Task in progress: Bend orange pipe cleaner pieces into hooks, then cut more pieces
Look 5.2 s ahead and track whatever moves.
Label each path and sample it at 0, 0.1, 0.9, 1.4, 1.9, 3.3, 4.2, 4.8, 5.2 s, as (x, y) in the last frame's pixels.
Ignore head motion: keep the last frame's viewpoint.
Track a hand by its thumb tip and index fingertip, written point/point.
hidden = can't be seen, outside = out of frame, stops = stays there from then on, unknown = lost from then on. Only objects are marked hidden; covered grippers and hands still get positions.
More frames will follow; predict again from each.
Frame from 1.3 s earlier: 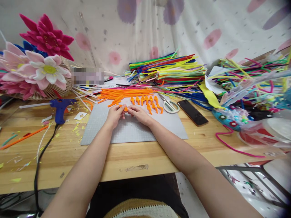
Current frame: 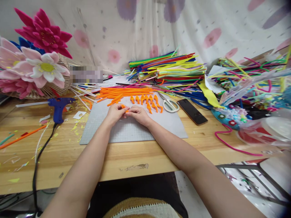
twisted orange pipe cleaner hook: (125, 109) (124, 109) (126, 108) (136, 111) (145, 107) (144, 108) (144, 108) hidden hidden
short orange pipe cleaner: (114, 108) (114, 108) (114, 108) (114, 108) (114, 108) (114, 108) (114, 108) (113, 106) (130, 112)
left hand: (132, 108)/(128, 110) (131, 107)/(128, 110) (127, 105)/(125, 106) (136, 108)/(133, 106) (143, 105)/(142, 105) (106, 103)/(106, 103) (107, 105)/(105, 104) (115, 106)/(115, 105) (131, 112)/(130, 111)
right hand: (125, 113)/(126, 116) (125, 113)/(126, 116) (126, 113)/(126, 114) (167, 86)/(159, 92) (170, 89)/(162, 95) (166, 89)/(159, 97) (161, 91)/(155, 98) (141, 99)/(141, 105) (130, 108)/(129, 103)

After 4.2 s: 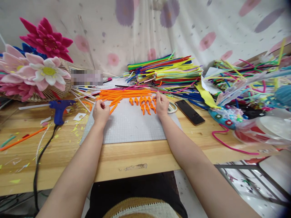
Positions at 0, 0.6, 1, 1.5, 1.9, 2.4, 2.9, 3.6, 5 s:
short orange pipe cleaner: (113, 109) (113, 108) (129, 114) (129, 110) (127, 113) (130, 112) (128, 113) stops
short orange pipe cleaner: (114, 104) (114, 104) (114, 104) (114, 104) (114, 104) (114, 104) (114, 105) (125, 110) (125, 108)
left hand: (107, 107)/(105, 106) (114, 107)/(114, 106) (130, 113)/(129, 113) (128, 113)/(127, 114) (126, 111)/(125, 111) (125, 107)/(124, 109) (110, 107)/(108, 107) (123, 110)/(120, 106) (128, 109)/(125, 100)
right hand: (158, 93)/(154, 100) (140, 100)/(140, 107) (129, 110)/(128, 105) (129, 111)/(129, 104) (130, 110)/(131, 103) (131, 110)/(131, 104) (130, 115)/(126, 107) (131, 113)/(129, 103) (128, 110)/(131, 105)

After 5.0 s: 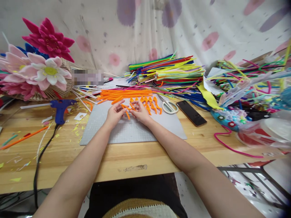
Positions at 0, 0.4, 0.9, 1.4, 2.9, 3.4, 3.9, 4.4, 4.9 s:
short orange pipe cleaner: (126, 108) (128, 107) (131, 108) (131, 110) (125, 119) (124, 118) (122, 118) (125, 116) (124, 115)
left hand: (128, 109)/(126, 100) (129, 110)/(126, 97) (128, 111)/(127, 101) (129, 113)/(129, 106) (130, 113)/(131, 115) (132, 111)/(131, 114) (131, 112)/(129, 113) (130, 110)/(132, 111) (128, 108)/(129, 110)
right hand: (129, 110)/(131, 106) (130, 111)/(133, 112) (131, 105)/(134, 106) (135, 103)/(138, 102) (133, 103)/(138, 108) (129, 106)/(134, 110) (131, 104)/(135, 108) (130, 105)/(135, 108) (134, 101)/(139, 97)

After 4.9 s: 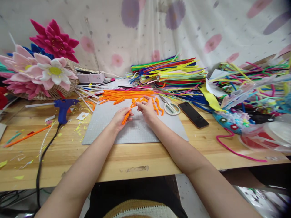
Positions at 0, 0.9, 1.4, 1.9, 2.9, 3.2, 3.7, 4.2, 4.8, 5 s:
short orange pipe cleaner: (128, 115) (128, 113) (130, 115) (133, 109) (129, 116) (132, 108) (130, 108) (126, 113) (129, 115) (134, 113)
short orange pipe cleaner: (126, 116) (127, 114) (128, 115) (132, 106) (127, 116) (131, 105) (129, 105) (126, 110) (128, 112) (132, 109)
left hand: (130, 108)/(131, 110) (130, 110)/(131, 109) (132, 111)/(132, 111) (134, 114)/(132, 115) (133, 111)/(132, 112) (133, 113)/(132, 115) (131, 108)/(131, 107) (127, 106)/(126, 106) (122, 104)/(124, 101) (124, 106)/(127, 105)
right hand: (136, 102)/(142, 97) (132, 108)/(133, 108) (132, 108)/(135, 109) (133, 110)/(136, 111) (132, 108)/(134, 110) (133, 109)/(134, 110) (132, 105)/(132, 107) (127, 108)/(128, 107) (129, 111)/(131, 114) (132, 108)/(134, 110)

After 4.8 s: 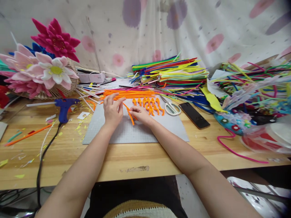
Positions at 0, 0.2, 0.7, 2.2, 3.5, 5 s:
short orange pipe cleaner: (130, 115) (134, 113) (134, 111) (129, 110) (130, 112) (127, 109)
left hand: (123, 103)/(125, 100) (125, 106)/(128, 105) (132, 110)/(133, 109) (128, 106)/(128, 109) (127, 107)/(129, 106) (130, 104)/(131, 107)
right hand: (129, 111)/(131, 114) (132, 108)/(134, 110) (134, 106)/(133, 108) (129, 110)/(129, 114) (129, 109)/(129, 113) (129, 108)/(130, 111)

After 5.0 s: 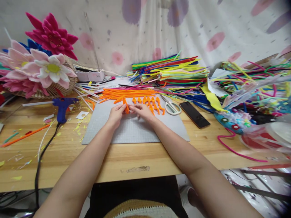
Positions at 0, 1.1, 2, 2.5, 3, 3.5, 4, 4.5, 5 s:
short orange pipe cleaner: (127, 108) (134, 113) (134, 108) (134, 110) (132, 110) (133, 107) (132, 107) (132, 109) (132, 110)
short orange pipe cleaner: (126, 107) (134, 110) (135, 106) (134, 108) (131, 109) (132, 106) (132, 107) (132, 109) (131, 109)
left hand: (129, 104)/(131, 106) (135, 114)/(133, 110) (134, 114)/(131, 108) (133, 114)/(132, 106) (129, 108)/(124, 104) (134, 109)/(130, 103) (132, 108)/(132, 108) (131, 108)/(132, 108) (135, 112)/(133, 111)
right hand: (129, 107)/(130, 111) (130, 110)/(134, 112) (132, 107)/(136, 110) (132, 109)/(135, 111) (130, 108)/(135, 111) (132, 103)/(138, 107) (131, 106)/(139, 108) (130, 105)/(135, 108) (132, 106)/(136, 108)

